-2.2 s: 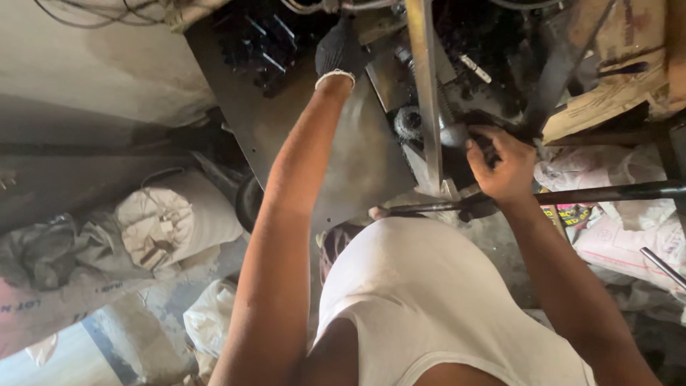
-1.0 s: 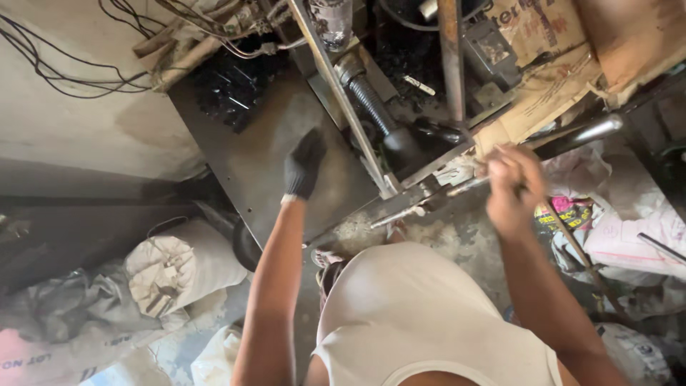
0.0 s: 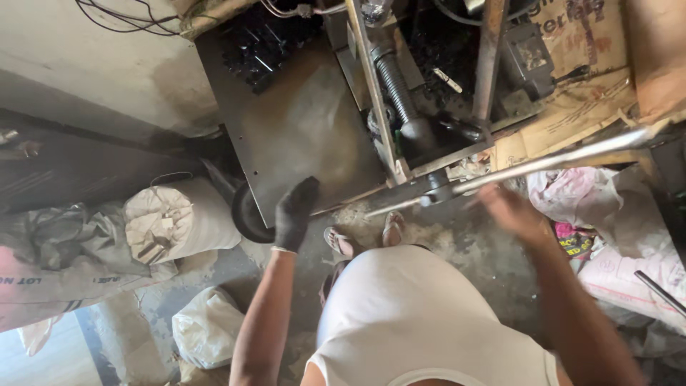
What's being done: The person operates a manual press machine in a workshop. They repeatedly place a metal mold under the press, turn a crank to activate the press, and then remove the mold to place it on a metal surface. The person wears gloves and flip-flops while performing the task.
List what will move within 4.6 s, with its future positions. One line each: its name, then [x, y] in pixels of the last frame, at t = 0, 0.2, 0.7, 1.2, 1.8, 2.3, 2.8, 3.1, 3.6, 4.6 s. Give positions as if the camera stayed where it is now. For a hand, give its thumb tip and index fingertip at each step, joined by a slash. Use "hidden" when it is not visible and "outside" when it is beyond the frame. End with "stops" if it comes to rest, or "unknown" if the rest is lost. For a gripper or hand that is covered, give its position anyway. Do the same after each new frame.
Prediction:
long steel crank bar: [509, 174] [510, 167] [512, 190] [482, 194] [461, 186] [446, 182] [437, 186] [440, 186] [445, 185] [451, 188]
black switch lever: [572, 75] [572, 75] [572, 75] [572, 75] [572, 75] [587, 56] [523, 36] [531, 38] [534, 35] [542, 35]
left hand: [308, 197]/[311, 181] [376, 223]/[376, 198] [388, 231]/[378, 232] [354, 243]/[346, 242] [402, 222]/[392, 221] [398, 213]/[397, 210] [398, 216]/[394, 217] [399, 217]/[396, 214] [400, 216]/[398, 214] [413, 218]/[414, 216]
right hand: [488, 202]/[480, 202] [614, 166]/[601, 163] [623, 143]/[608, 143] [620, 120]/[606, 121] [595, 116]/[587, 115] [576, 70]/[578, 51] [520, 40]/[520, 21] [524, 42]/[522, 23] [529, 41]/[525, 21] [533, 37]/[529, 23]

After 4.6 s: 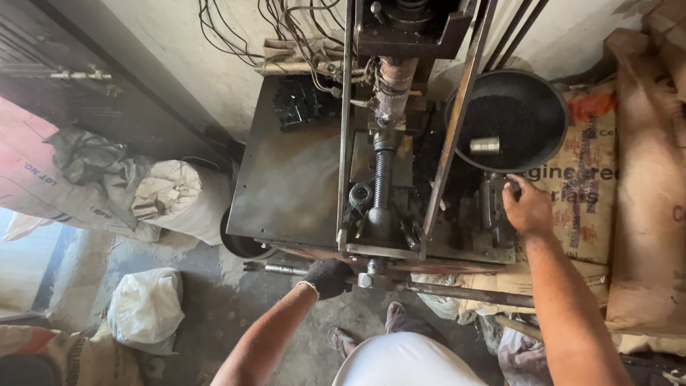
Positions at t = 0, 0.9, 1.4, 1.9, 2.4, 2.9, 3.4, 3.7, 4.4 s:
long steel crank bar: [402, 285] [398, 280] [402, 279] [414, 292] [418, 272] [416, 279] [429, 290] [430, 300] [433, 291]
black switch lever: [513, 188] [514, 187] [516, 189] [529, 182] [531, 240] [531, 240] [530, 232] hidden hidden
left hand: [347, 285]/[350, 285] [350, 281]/[352, 282] [352, 282]/[354, 282] [354, 284]/[357, 277] [352, 267]/[359, 265] [341, 269]/[356, 266] [305, 268]/[314, 267] [309, 266]/[318, 266] [310, 266]/[319, 265]
right hand: [505, 185]/[509, 175] [510, 182]/[512, 173] [513, 186]/[512, 179] [532, 181]/[530, 170] [521, 235]/[526, 215] [529, 238]/[535, 223] [523, 227]/[542, 201] [442, 132]/[443, 128] unknown

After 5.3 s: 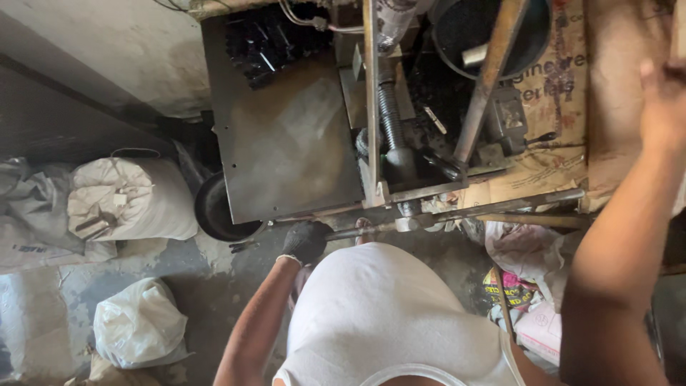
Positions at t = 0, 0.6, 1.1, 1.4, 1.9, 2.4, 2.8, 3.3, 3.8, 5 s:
long steel crank bar: [439, 218] [458, 225] [473, 232] [423, 231] [447, 223] [481, 233] stops
thick metal mold half: hidden hidden hidden hidden hidden hidden hidden [360, 64] [298, 147] [319, 156]
square metal mold plate with cavities: hidden hidden hidden hidden hidden hidden hidden hidden [309, 146] [337, 165]
left hand: [324, 236]/[332, 233] [338, 248]/[328, 248] [363, 241]/[364, 229] [309, 206]/[313, 196] [313, 213]/[317, 203] [315, 203]/[318, 191] [366, 102]/[354, 80] [366, 60]/[342, 50] [308, 165]/[279, 139] [334, 180]/[338, 129]
right hand: [650, 84]/[657, 85] [619, 183]/[608, 202] unknown

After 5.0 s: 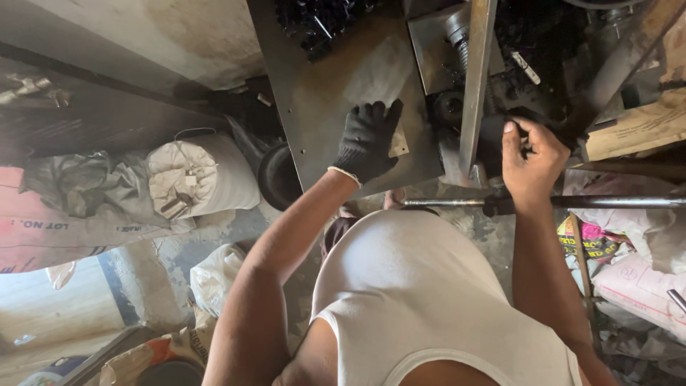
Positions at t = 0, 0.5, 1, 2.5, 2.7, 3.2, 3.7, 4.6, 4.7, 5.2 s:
thick metal mold half: [377, 134] [338, 161] [327, 157] [336, 157] [331, 156] [341, 155] [354, 122] hidden hidden hidden
square metal mold plate with cavities: [398, 142] [372, 140] [368, 137] [370, 142] [362, 146] [354, 158] [365, 126] hidden hidden hidden
left hand: [395, 159]/[399, 101] [357, 182]/[325, 131] [344, 190]/[294, 138] [346, 185]/[312, 139] [341, 185]/[331, 162] [339, 186]/[331, 130] [370, 139]/[346, 116] [423, 32]/[398, 1] [419, 32]/[404, 17] [438, 23]/[426, 14]
right hand: [509, 125]/[513, 123] [426, 166]/[424, 161] [389, 132]/[395, 129] [403, 145]/[369, 115] [388, 168]/[360, 128] [369, 173]/[377, 119] [501, 148]/[519, 120] [499, 130]/[505, 120] [499, 131]/[506, 124] [503, 131]/[509, 129]

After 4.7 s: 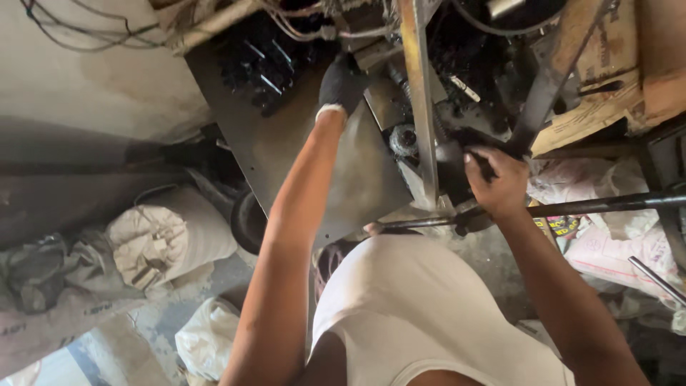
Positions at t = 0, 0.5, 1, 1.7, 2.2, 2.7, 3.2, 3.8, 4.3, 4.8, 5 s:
long steel crank bar: [552, 209] [552, 209] [538, 192] [480, 189] [510, 170] [513, 194] [484, 190] [474, 189] [445, 181] [444, 189] [446, 190]
black switch lever: [601, 89] [601, 89] [601, 89] [601, 89] [601, 89] [601, 89] [601, 89] [601, 89] [571, 75] [542, 46] [548, 47]
left hand: [371, 70]/[353, 58] [387, 61]/[373, 53] [356, 155]/[349, 133] [324, 229]/[320, 213] [403, 238]/[399, 209] [395, 248]/[385, 247] [373, 255]/[361, 258] [420, 233]/[411, 231] [405, 228]/[402, 227] [406, 235]/[401, 234] [413, 237]/[405, 236]
right hand: [468, 157]/[472, 149] [472, 156]/[476, 151] [573, 191]/[576, 179] [416, 234]/[410, 227] [624, 174]/[619, 177] unknown

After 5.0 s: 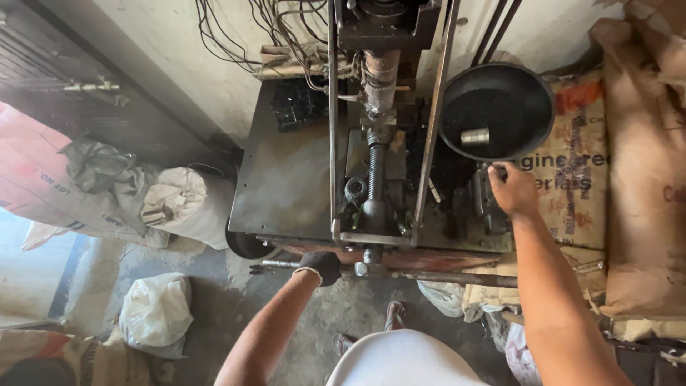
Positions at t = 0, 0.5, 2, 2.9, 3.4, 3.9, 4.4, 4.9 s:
long steel crank bar: [399, 272] [397, 273] [399, 269] [398, 270] [403, 269] [409, 272] [409, 261] [407, 263]
black switch lever: [499, 173] [499, 172] [504, 170] [507, 170] [508, 172] [520, 169] [528, 200] [536, 215]
left hand: [336, 272]/[332, 271] [337, 270]/[336, 270] [344, 270]/[343, 271] [344, 271]/[343, 270] [344, 272]/[346, 270] [348, 272]/[348, 266] [348, 260]/[348, 257] [344, 257]/[352, 256]
right hand: [490, 169]/[494, 163] [488, 169]/[496, 162] [492, 164]/[499, 156] [496, 164]/[503, 157] [497, 167]/[506, 160] [514, 158]/[511, 154] [511, 188]/[522, 184] [524, 216]/[534, 197]

